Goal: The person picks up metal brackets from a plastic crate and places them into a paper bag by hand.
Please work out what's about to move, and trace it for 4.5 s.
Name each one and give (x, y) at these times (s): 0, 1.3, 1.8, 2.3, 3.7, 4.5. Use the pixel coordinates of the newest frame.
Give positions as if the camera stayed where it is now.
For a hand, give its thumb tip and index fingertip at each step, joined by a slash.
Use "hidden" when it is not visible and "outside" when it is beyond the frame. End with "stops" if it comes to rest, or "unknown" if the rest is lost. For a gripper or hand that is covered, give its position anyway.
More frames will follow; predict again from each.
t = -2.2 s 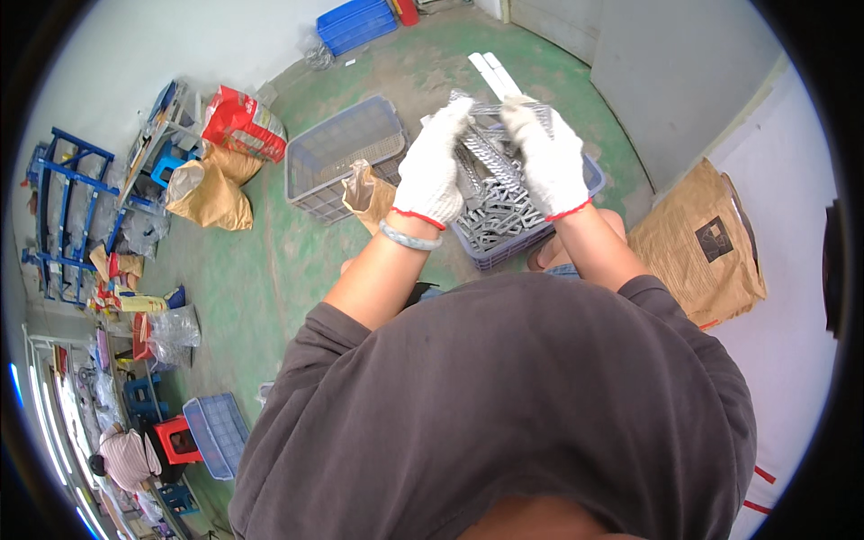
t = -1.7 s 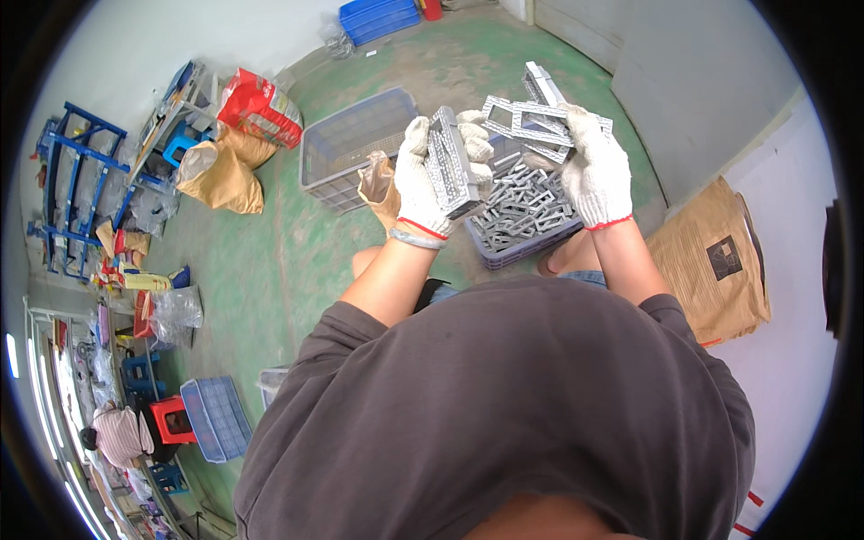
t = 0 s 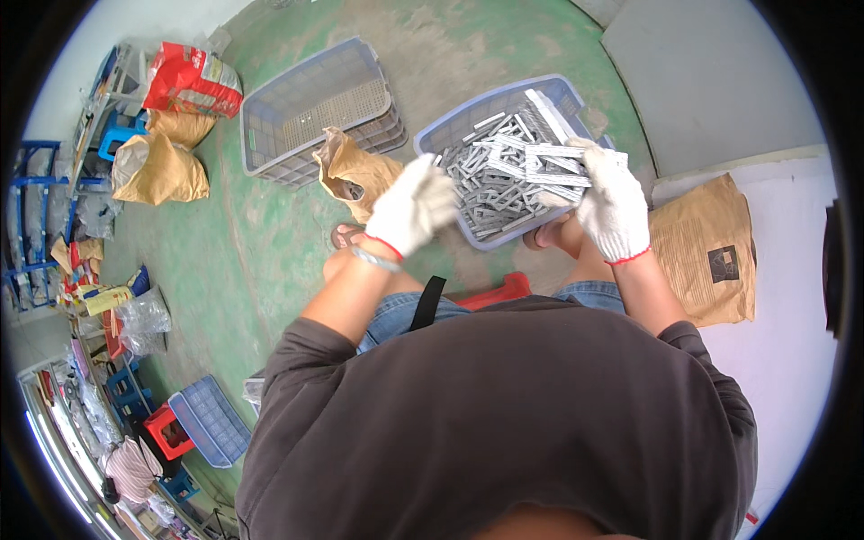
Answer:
bunch of metal brackets: (551, 151) (569, 173) (558, 193) (550, 209) (506, 203) (507, 224)
left hand: (413, 161)/(433, 171) (508, 171)/(543, 147) (411, 145)/(516, 140) (446, 144)/(517, 157) (463, 160)/(486, 143) (409, 176)/(466, 167)
right hand: (592, 155)/(572, 141) (612, 198)/(602, 153) (627, 208)/(623, 163) (606, 224)/(616, 183) (569, 246)/(556, 205) (594, 252)/(589, 172)

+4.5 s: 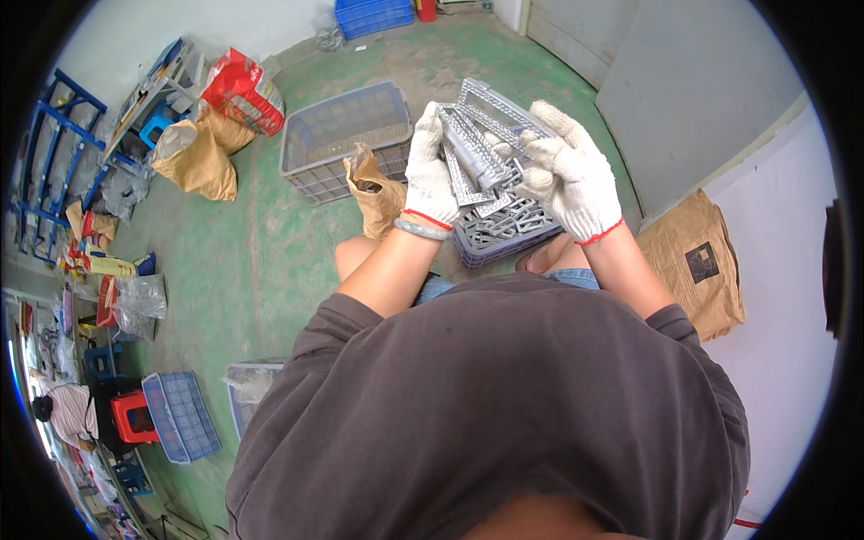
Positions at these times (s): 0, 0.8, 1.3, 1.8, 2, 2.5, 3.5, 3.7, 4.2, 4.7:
bunch of metal brackets: (482, 142) (470, 152) (466, 150) (465, 149) (466, 150) (446, 149) (445, 182) (412, 191) (344, 194) (383, 182)
small brown paper bag: (374, 192) (374, 192) (374, 192) (374, 192) (374, 192) (374, 192) (374, 192) (374, 192) (370, 174) (385, 179)
left hand: (424, 110)/(458, 109) (415, 112)/(458, 118) (418, 110)/(455, 117) (417, 113)/(448, 113) (418, 114)/(447, 113) (398, 114)/(453, 115) (438, 164)/(439, 162) (404, 172)/(405, 172) (338, 178)/(338, 179) (391, 164)/(390, 170)
right hand: (538, 149)/(533, 112) (539, 137)/(528, 110) (535, 134)/(520, 109) (549, 108)/(516, 108) (550, 107)/(516, 108) (482, 200)/(470, 172) (447, 190)/(458, 179) (431, 183)/(445, 172) (377, 193)/(385, 188) (408, 189)/(417, 199)

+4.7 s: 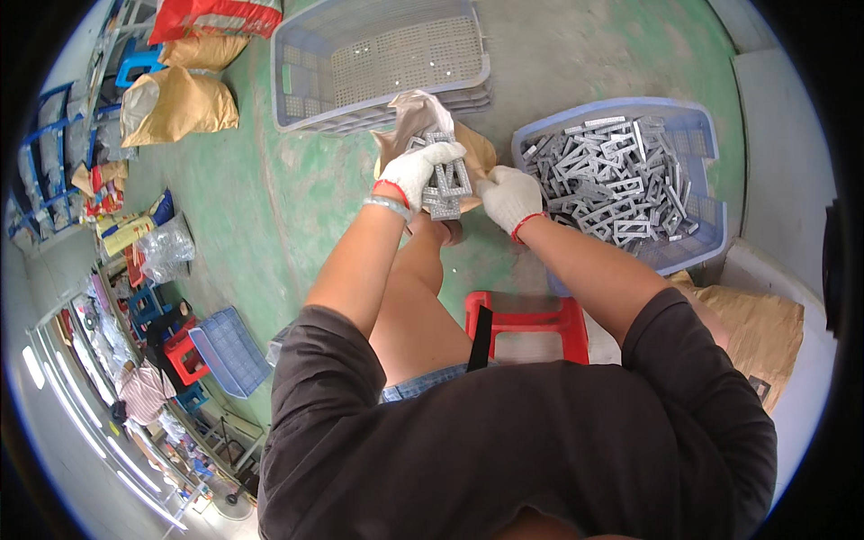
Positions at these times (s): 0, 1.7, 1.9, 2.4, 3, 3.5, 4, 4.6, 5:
bunch of metal brackets: hidden hidden hidden hidden hidden hidden (648, 178) (712, 269) (741, 437)
left hand: (455, 144)/(454, 147) (533, 225)/(521, 188) (540, 228)/(524, 198) (548, 226)/(529, 207) (548, 232)/(533, 220) (552, 231)/(541, 229) (556, 235)/(546, 237) (665, 305)/(658, 271) (701, 516)/(733, 455)
right hand: (481, 177)/(492, 187) (654, 133)/(655, 158) (649, 138)/(646, 155) (651, 159)/(651, 169) (621, 164)/(640, 154) (621, 161)/(634, 157) (640, 184)/(644, 174) (689, 296)/(697, 251) (724, 409)/(749, 370)

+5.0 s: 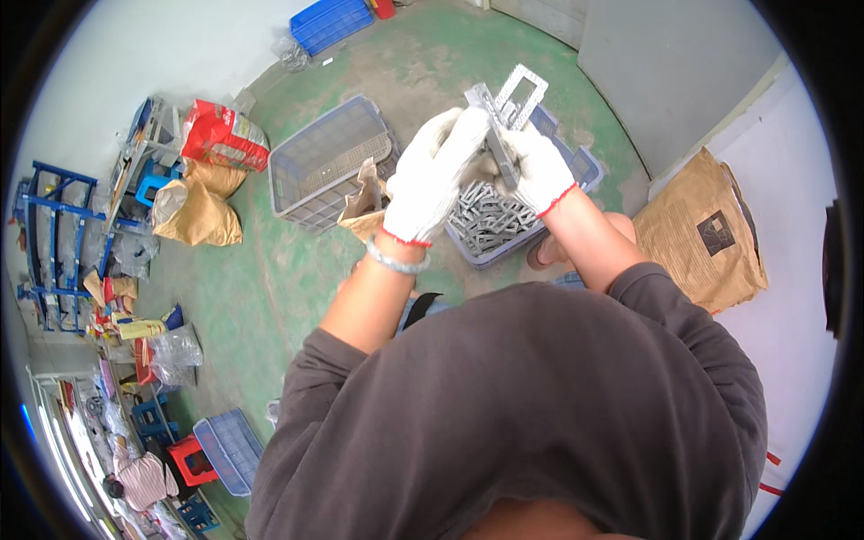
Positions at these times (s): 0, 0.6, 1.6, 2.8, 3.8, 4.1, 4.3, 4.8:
bunch of metal brackets: (505, 119) (495, 108) (474, 131) (403, 168) (429, 181) (420, 182) (417, 187) (414, 192)
left hand: (477, 125)/(478, 113) (435, 102)/(465, 93) (396, 108)/(432, 117) (362, 149)/(404, 105) (392, 144)/(424, 128) (378, 154)/(423, 127) (374, 155)/(424, 129) (380, 158)/(410, 131)
right hand: (496, 134)/(488, 113) (514, 101)/(502, 83) (503, 174)/(486, 144) (503, 159)/(497, 140) (470, 191)/(457, 151) (491, 155)/(492, 132) (499, 146)/(490, 122) (450, 141)/(428, 107)

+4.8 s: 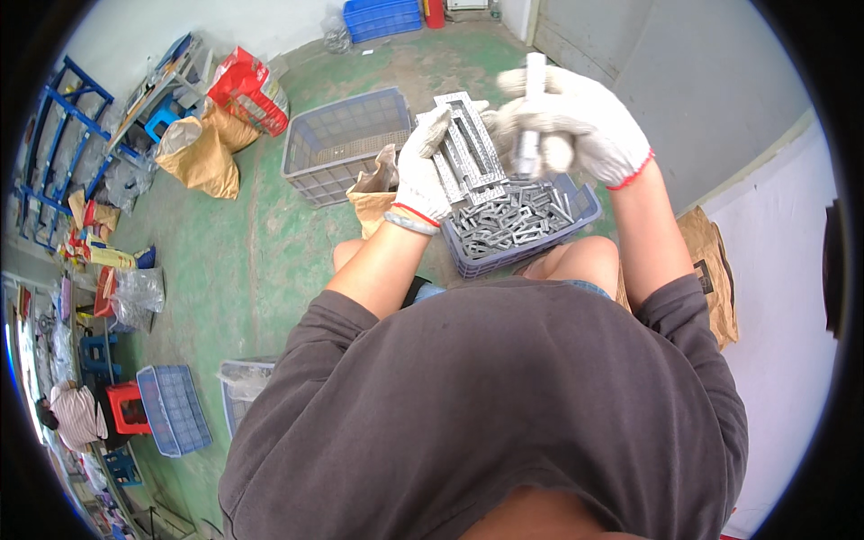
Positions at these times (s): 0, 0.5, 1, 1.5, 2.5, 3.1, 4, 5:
bunch of metal brackets: (467, 148) (470, 155) (464, 147) (458, 148) (427, 202) (385, 188) hidden hidden
left hand: (442, 116)/(471, 105) (440, 122)/(462, 107) (426, 122)/(467, 109) (424, 117)/(458, 105) (410, 177)/(430, 177) (401, 173)/(400, 181) (402, 179)/(396, 174) (451, 230)/(446, 233)
right hand: (523, 104)/(504, 83) (473, 127)/(483, 115) (497, 176)/(507, 170) (495, 154)/(511, 121) (463, 220)/(452, 194) (514, 227)/(515, 217) (534, 231)/(533, 226) (486, 229)/(480, 221)

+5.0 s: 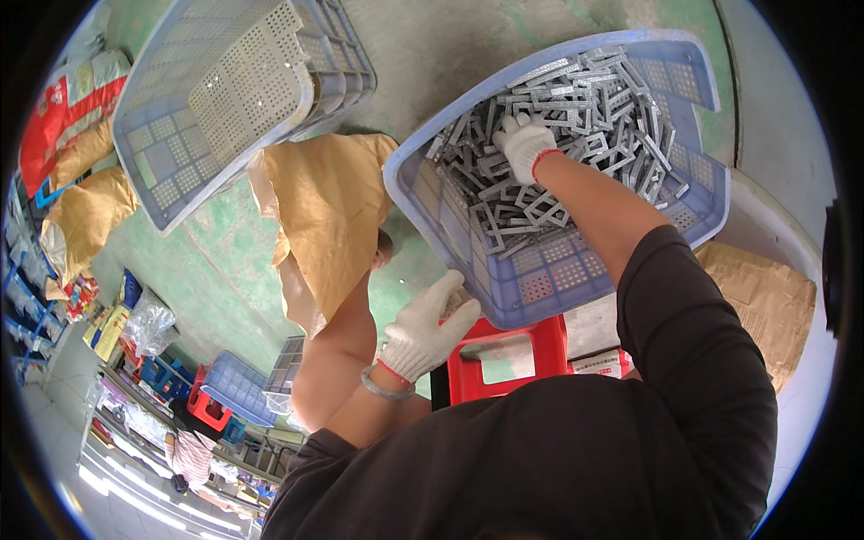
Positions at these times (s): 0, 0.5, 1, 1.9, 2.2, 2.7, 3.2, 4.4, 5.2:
bunch of metal brackets: hidden (516, 148) (584, 237) outside outside outside outside outside outside
left hand: (471, 307)/(461, 293) (475, 308)/(459, 277) (540, 355)/(480, 281) outside outside unknown
right hand: (522, 163)/(508, 141) (534, 169)/(523, 145) (583, 267)/(567, 210) unknown

